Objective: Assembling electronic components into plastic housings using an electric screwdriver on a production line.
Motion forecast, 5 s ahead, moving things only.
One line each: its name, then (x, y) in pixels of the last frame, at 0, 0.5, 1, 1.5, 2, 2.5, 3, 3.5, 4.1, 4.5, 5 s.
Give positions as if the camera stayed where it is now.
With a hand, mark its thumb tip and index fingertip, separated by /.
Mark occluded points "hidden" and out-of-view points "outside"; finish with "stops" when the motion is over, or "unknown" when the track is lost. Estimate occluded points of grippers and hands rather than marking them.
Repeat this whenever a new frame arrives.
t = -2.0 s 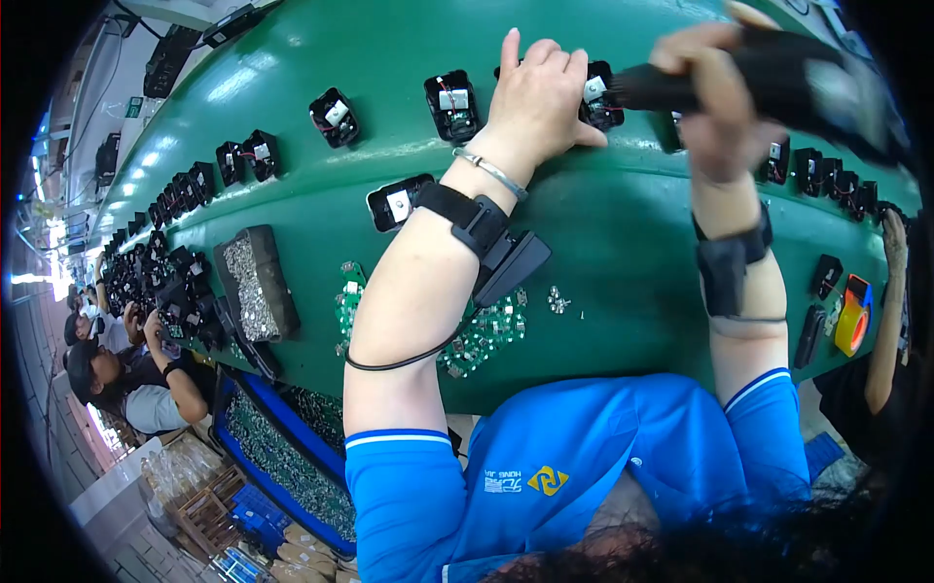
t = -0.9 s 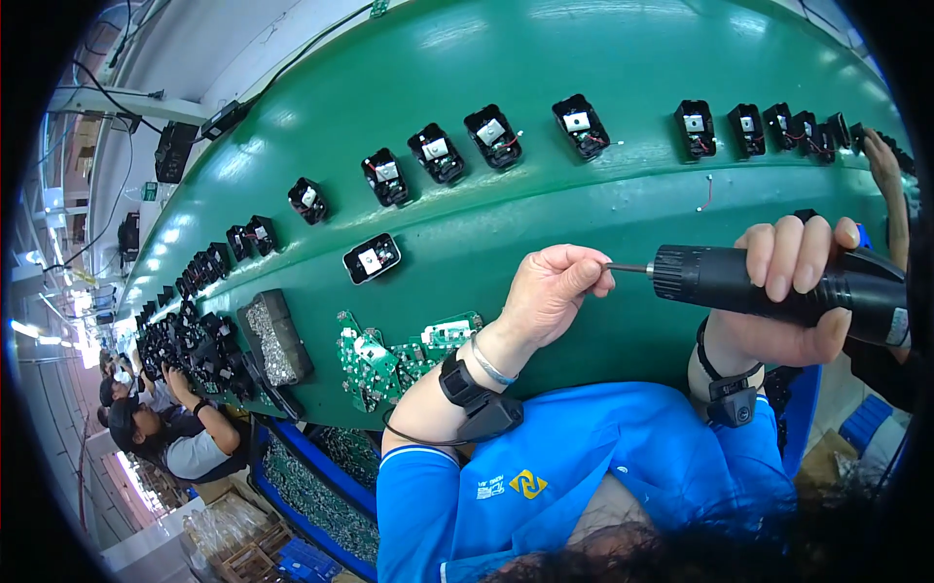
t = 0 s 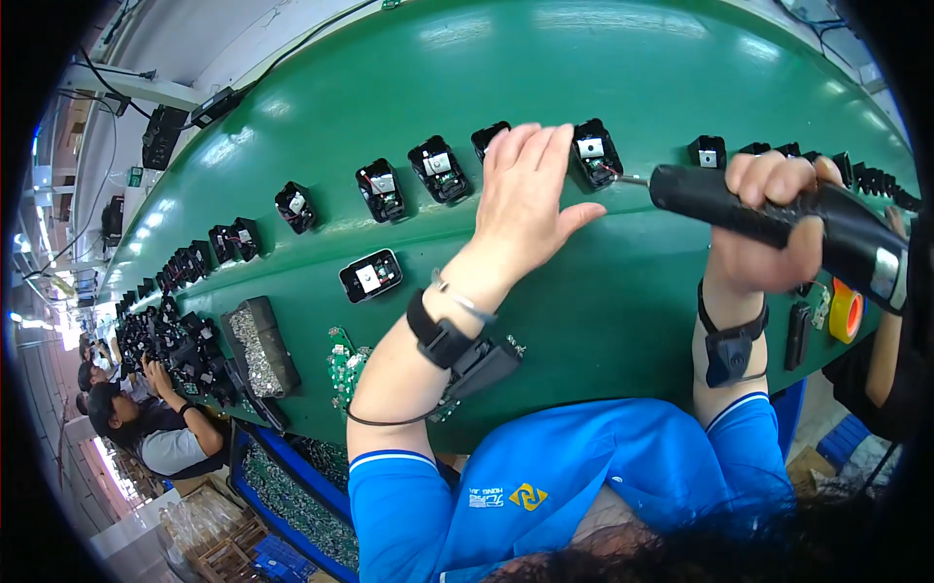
black electric screwdriver: (781, 222) (730, 179) (679, 146) (657, 147) (626, 155) (696, 181) (741, 299) (793, 327) (818, 330) (827, 321) (839, 299)
left hand: (596, 203)/(571, 138) (591, 192)/(576, 122) (585, 193)/(569, 127) (572, 195)/(557, 133) (557, 198)/(546, 137) (544, 219)/(535, 175) (528, 337)/(526, 329) (612, 307)/(618, 296) (652, 301)/(655, 298) (673, 296)/(672, 299) (697, 290)/(694, 280)

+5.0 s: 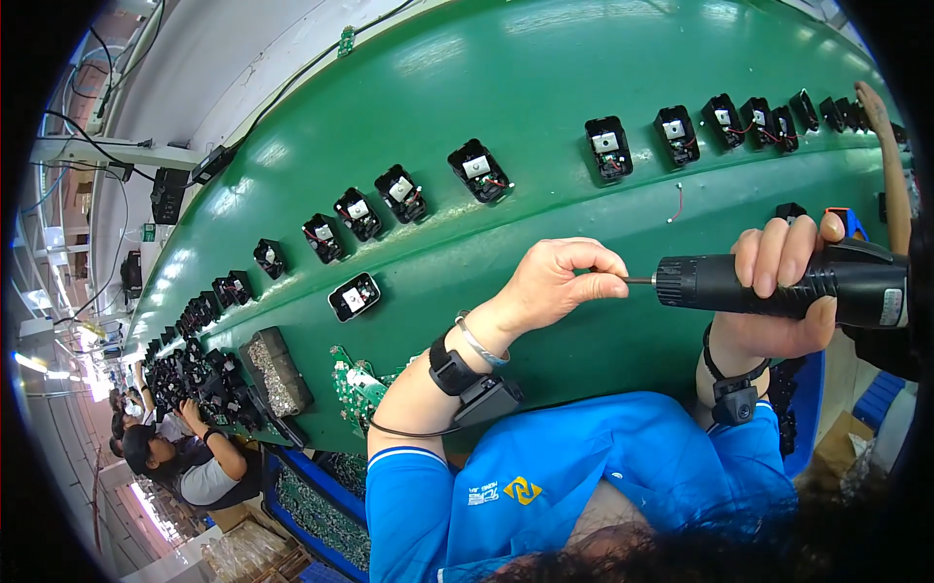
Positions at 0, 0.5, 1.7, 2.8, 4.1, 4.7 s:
black electric screwdriver: (784, 286) (782, 182) (721, 137) (789, 259) (845, 308) (815, 136)
left hand: (621, 289)/(620, 277) (611, 202)/(594, 128) (617, 185)/(608, 125) (539, 310)/(538, 285) (679, 279)/(683, 280) (684, 173)/(676, 99)
right hand: (832, 320)/(832, 212) (802, 194)/(803, 118) (718, 130)/(723, 80) (817, 271)/(815, 196) (873, 337)/(878, 255) (816, 129)/(818, 89)

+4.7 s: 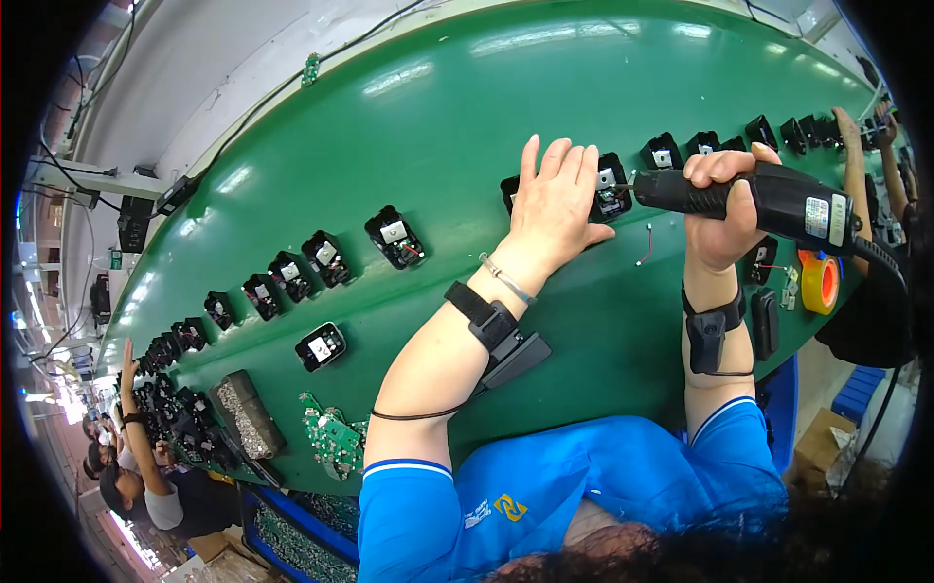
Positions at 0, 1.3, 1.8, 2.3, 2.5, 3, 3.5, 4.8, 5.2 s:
black electric screwdriver: (747, 197) (715, 197) (781, 281) (751, 340) (758, 346) (798, 371) (822, 369) (794, 175) (788, 174)
left hand: (605, 226)/(597, 152) (608, 221)/(601, 164) (565, 259)/(559, 210) (490, 391)/(488, 385) (503, 376)/(502, 372) (609, 358)/(610, 337) (633, 359)/(641, 345) (677, 198)/(674, 135) (675, 198)/(671, 138)
right hand: (749, 190)/(759, 141) (681, 191)/(701, 155) (818, 294)/(820, 228) (772, 343)/(769, 278) (786, 352)/(781, 285) (834, 396)/(846, 308) (847, 396)/(855, 310) (786, 160)/(799, 128) (772, 163)/(788, 133)

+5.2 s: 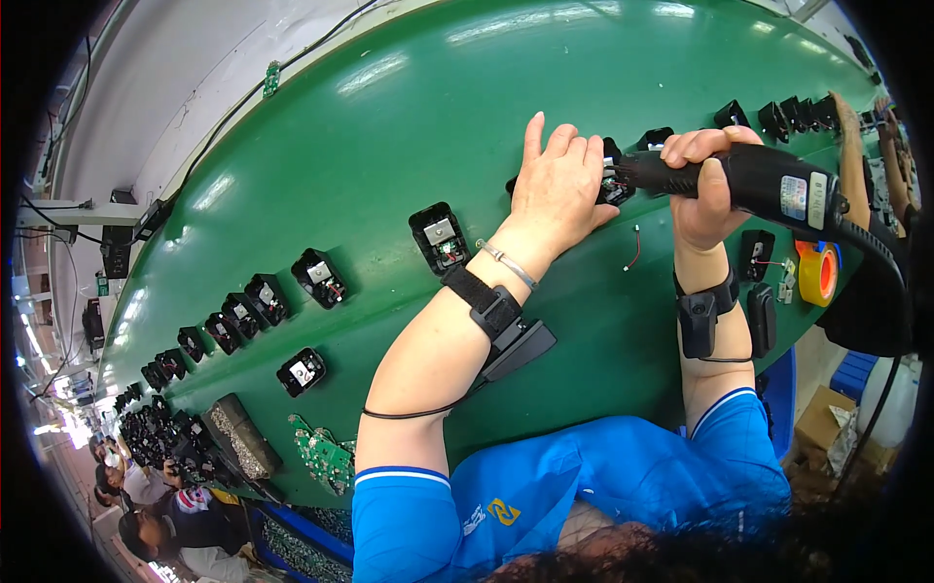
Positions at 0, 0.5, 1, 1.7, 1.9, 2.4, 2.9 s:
black electric screwdriver: (730, 176) (713, 173) (750, 328) (768, 389) (788, 386) (813, 384) (841, 325)
left hand: (608, 208)/(599, 143) (601, 210)/(594, 146) (466, 405)/(461, 391) (548, 370)/(556, 350) (579, 359)/(591, 339) (614, 353)/(633, 345) (678, 288)/(683, 278)
right hand: (708, 165)/(729, 127) (676, 153)/(702, 114) (788, 331)/(783, 265) (820, 426)/(836, 323) (831, 416)/(847, 322) (836, 414)/(853, 326) (868, 342)/(875, 275)

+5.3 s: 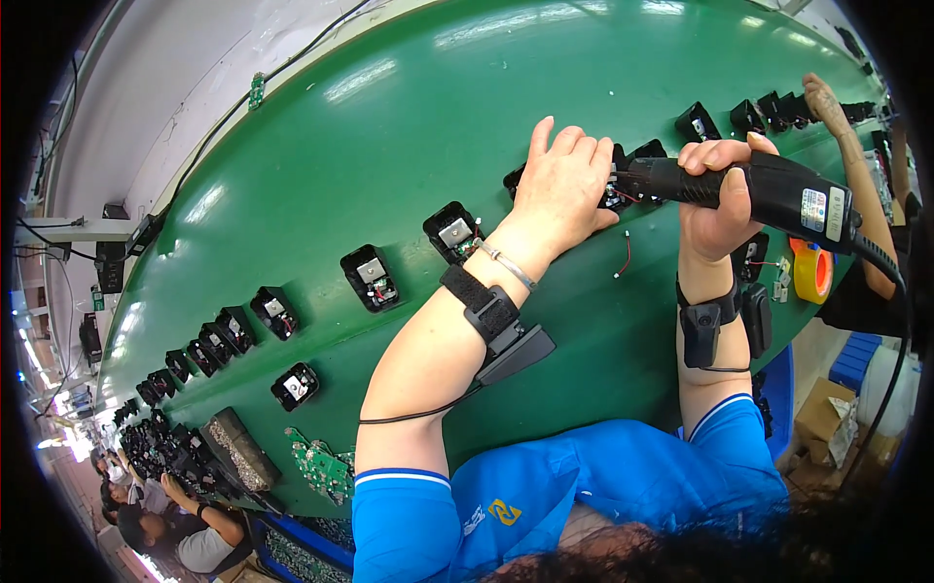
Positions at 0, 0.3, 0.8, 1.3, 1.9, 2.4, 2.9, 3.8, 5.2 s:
black electric screwdriver: (741, 187) (745, 187) (743, 188) (737, 189) (769, 207) (746, 339) (785, 375) (831, 364) (782, 176)
right hand: (738, 176)/(752, 131) (739, 178)/(754, 133) (739, 184)/(753, 134) (728, 186)/(744, 139) (774, 209)/(785, 147) (775, 347)/(770, 277) (814, 391)/(820, 311) (856, 391)/(870, 312) (773, 163)/(788, 128)

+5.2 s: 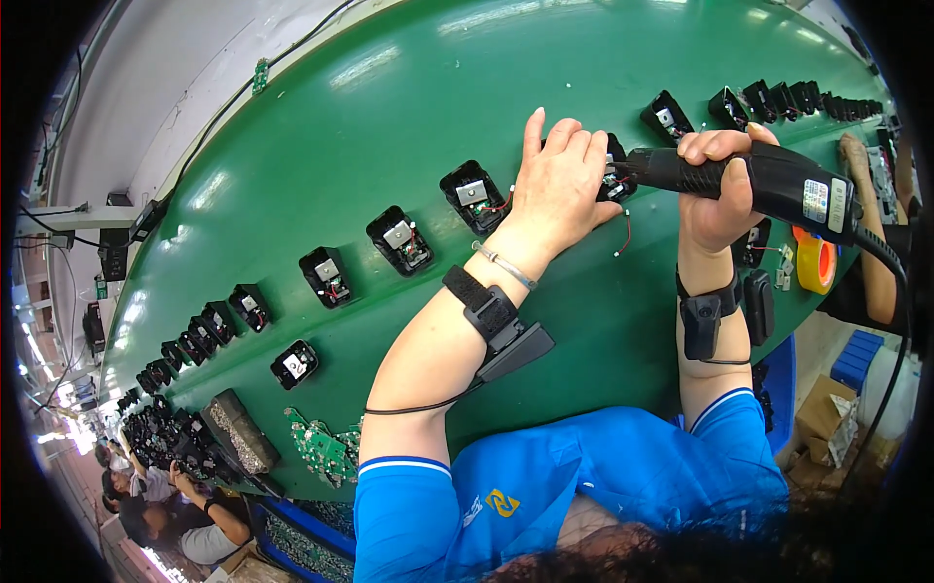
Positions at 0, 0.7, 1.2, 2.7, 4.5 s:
black electric screwdriver: (744, 178) (731, 169) (742, 301) (646, 285) (719, 280)
left hand: (610, 206)/(605, 138) (606, 205)/(603, 138) (596, 352)/(601, 294) (603, 378)/(617, 368) (689, 387)/(672, 352)
right hand: (732, 163)/(755, 122) (702, 156)/(723, 113) (786, 295)/(762, 226) (659, 249)/(629, 242) (760, 272)/(723, 255)

